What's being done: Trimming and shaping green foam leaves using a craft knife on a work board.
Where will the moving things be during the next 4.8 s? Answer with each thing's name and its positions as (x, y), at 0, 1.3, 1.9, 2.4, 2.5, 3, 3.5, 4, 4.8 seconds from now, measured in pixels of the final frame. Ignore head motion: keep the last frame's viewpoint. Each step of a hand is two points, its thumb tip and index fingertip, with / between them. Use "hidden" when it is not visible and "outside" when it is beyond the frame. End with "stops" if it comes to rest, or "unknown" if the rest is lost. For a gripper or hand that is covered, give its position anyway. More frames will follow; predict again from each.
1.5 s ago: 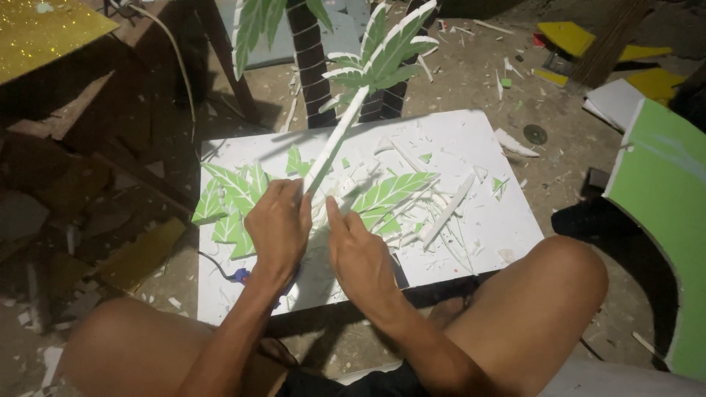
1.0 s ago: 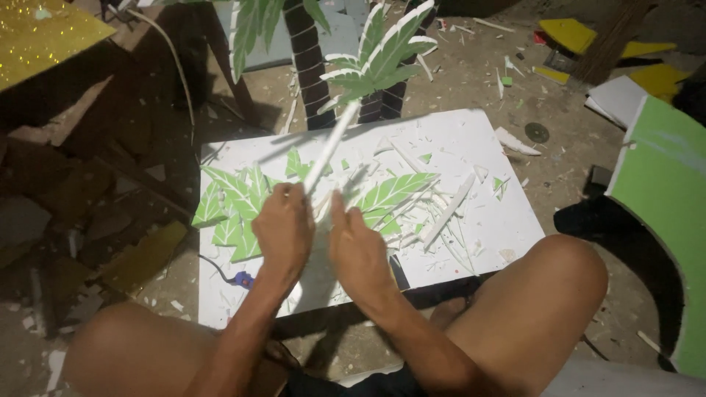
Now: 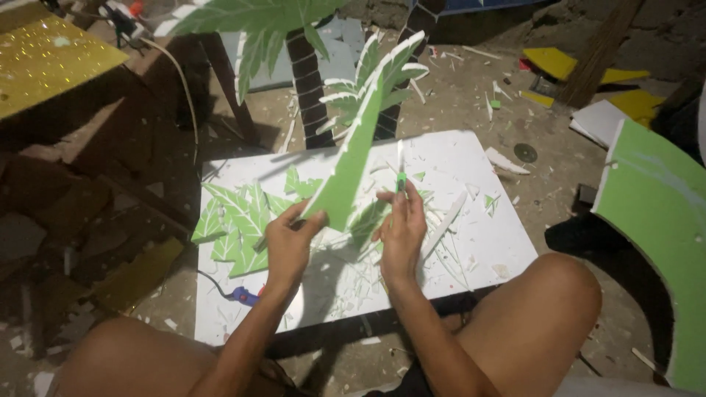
long tapered green foam leaf: (347, 172) (322, 164) (339, 166) (329, 160) (329, 161) (326, 165) (336, 170) (289, 208) (315, 226)
green craft knife: (400, 176) (343, 212) (354, 201) (362, 193) (374, 188) (368, 194) (374, 191) (337, 219) (329, 211)
left hand: (325, 215)/(314, 201) (291, 202)/(282, 190) (312, 211)/(307, 203) (305, 203)/(290, 189) (305, 204)/(284, 181) (320, 220)/(310, 207) (324, 221)/(320, 221) (267, 190)/(256, 168) (311, 213)/(304, 194)
right hand: (402, 192)/(403, 182) (357, 231)/(348, 212) (337, 245)/(330, 215) (367, 215)/(370, 190) (370, 206)/(378, 189) (351, 210)/(368, 201) (358, 209)/(374, 200) (328, 240)/(340, 223) (338, 226)/(334, 204)

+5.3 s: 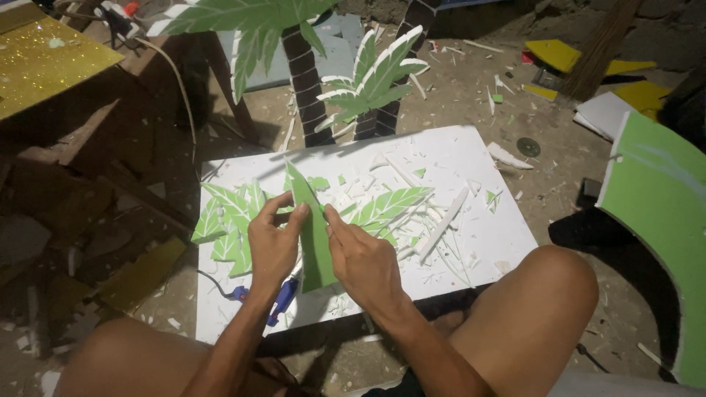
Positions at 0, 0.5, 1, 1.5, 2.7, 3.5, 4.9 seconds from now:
long tapered green foam leaf: (312, 228) (313, 225) (317, 228) (314, 225) (311, 222) (303, 217) (305, 221)
green craft knife: (323, 212) (330, 208) (337, 204) (326, 214) (331, 208) (319, 218) (321, 223)
left hand: (304, 207)/(298, 193) (310, 211)/(303, 196) (303, 204)/(297, 193) (307, 205)/(302, 195) (293, 199)/(288, 191) stops
right hand: (331, 227)/(328, 207) (332, 231)/(326, 208) (350, 224)/(344, 202) (335, 225)/(328, 206) (341, 229)/(336, 206) (327, 243)/(321, 219) (330, 239)/(325, 220)

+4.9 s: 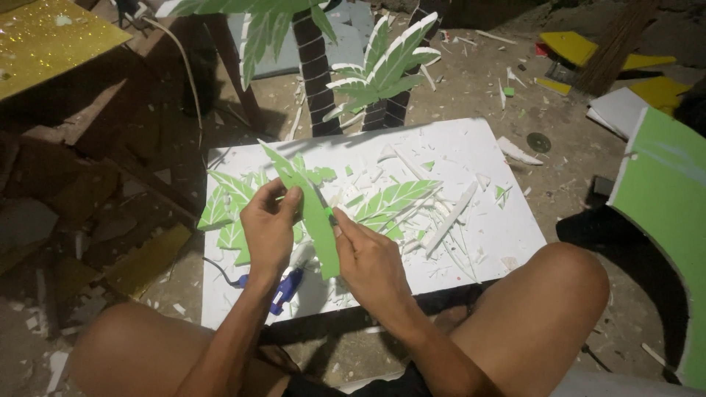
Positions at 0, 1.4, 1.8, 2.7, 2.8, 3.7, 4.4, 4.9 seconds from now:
long tapered green foam leaf: (312, 212) (317, 197) (305, 187) (308, 191) (306, 187) (296, 187) (291, 175) (293, 173)
green craft knife: (330, 214) (362, 189) (335, 205) (350, 200) (344, 199) (369, 183) (341, 195) (330, 196)
left hand: (298, 189)/(292, 181) (327, 206)/(318, 195) (312, 202)/(304, 185) (310, 197)/(302, 184) (312, 197)/(302, 185) (301, 190)/(296, 182) (311, 194)/(305, 184) (315, 199)/(313, 195)
right hand: (339, 230)/(334, 211) (368, 205)/(370, 188) (340, 224)/(337, 201) (356, 219)/(354, 195) (354, 221)/(348, 198) (375, 201)/(375, 181) (349, 211)/(348, 193) (337, 217)/(334, 196)

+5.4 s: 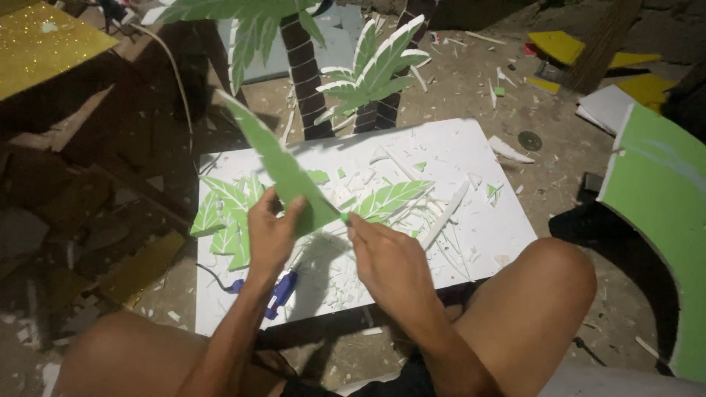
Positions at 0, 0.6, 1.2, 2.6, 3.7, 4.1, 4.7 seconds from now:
long tapered green foam leaf: (286, 173) (280, 173) (280, 176) (275, 155) (263, 166) (291, 174) (299, 174)
green craft knife: (344, 217) (330, 207) (357, 203) (344, 217) (384, 179) (357, 193) (372, 189)
left hand: (305, 201)/(298, 190) (306, 196)/(298, 186) (300, 190)/(292, 181) (306, 200)/(297, 188) (290, 192)/(286, 193) (316, 202)/(310, 198) (317, 206)/(309, 196)
right hand: (352, 231)/(348, 218) (344, 224)/(336, 203) (336, 209)/(353, 182) (354, 233)/(349, 223) (391, 194)/(390, 179) (350, 207)/(362, 188) (359, 198)/(378, 175)

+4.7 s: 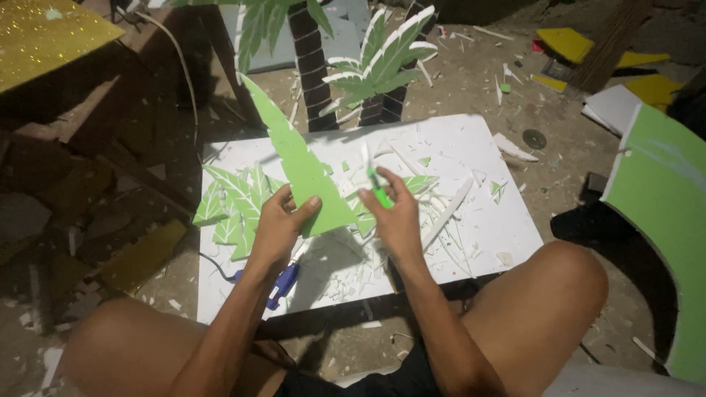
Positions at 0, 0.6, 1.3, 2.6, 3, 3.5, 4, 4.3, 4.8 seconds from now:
long tapered green foam leaf: (302, 168) (296, 180) (352, 222) (330, 198) (305, 182) (271, 160) (322, 181) (365, 189) (342, 212)
green craft knife: (375, 183) (345, 199) (365, 165) (341, 188) (325, 206) (318, 229) (390, 188) (417, 160) (397, 160)
left hand: (319, 199)/(312, 189) (292, 181)/(285, 176) (345, 224)/(339, 213) (327, 206)/(316, 195) (302, 187)/(291, 177) (262, 168)/(253, 160) (315, 199)/(314, 203) (356, 234)/(355, 231) (327, 198)/(320, 191)
right hand: (362, 192)/(381, 169) (339, 215)/(353, 189) (370, 181)/(370, 162) (349, 204)/(346, 187) (333, 223)/(330, 206) (330, 251)/(321, 229) (371, 194)/(389, 185) (403, 179)/(413, 170) (392, 175)/(393, 167)

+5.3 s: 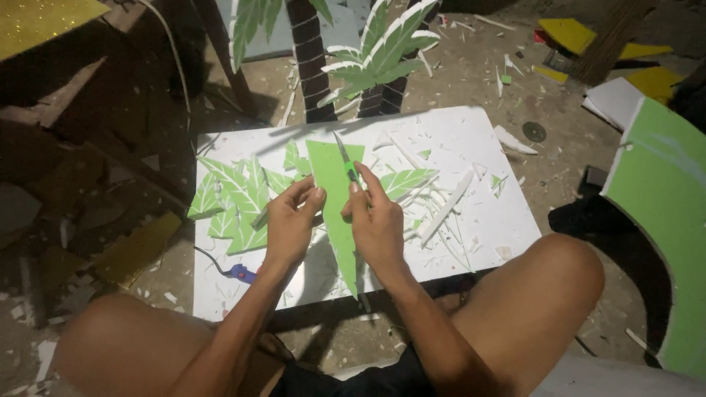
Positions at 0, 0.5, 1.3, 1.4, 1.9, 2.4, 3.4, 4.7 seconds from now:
long tapered green foam leaf: (336, 201) (335, 202) (326, 197) (323, 195) (325, 171) (312, 161) (295, 128) (299, 108)
green craft knife: (350, 168) (344, 168) (334, 183) (333, 187) (338, 187) (328, 192) (326, 199) (366, 186)
left hand: (321, 191)/(318, 180) (322, 190)/(318, 179) (312, 184)/(306, 176) (306, 183)/(302, 175) (310, 174)/(301, 171) (310, 183)/(307, 176) (310, 181)/(302, 179) (306, 179)/(300, 168)
right hand: (357, 187)/(359, 164) (350, 186)/(348, 166) (345, 200)/(341, 183) (342, 205)/(339, 189) (348, 205)/(342, 186) (338, 210)/(332, 190) (340, 215)/(334, 198) (366, 200)/(369, 192)

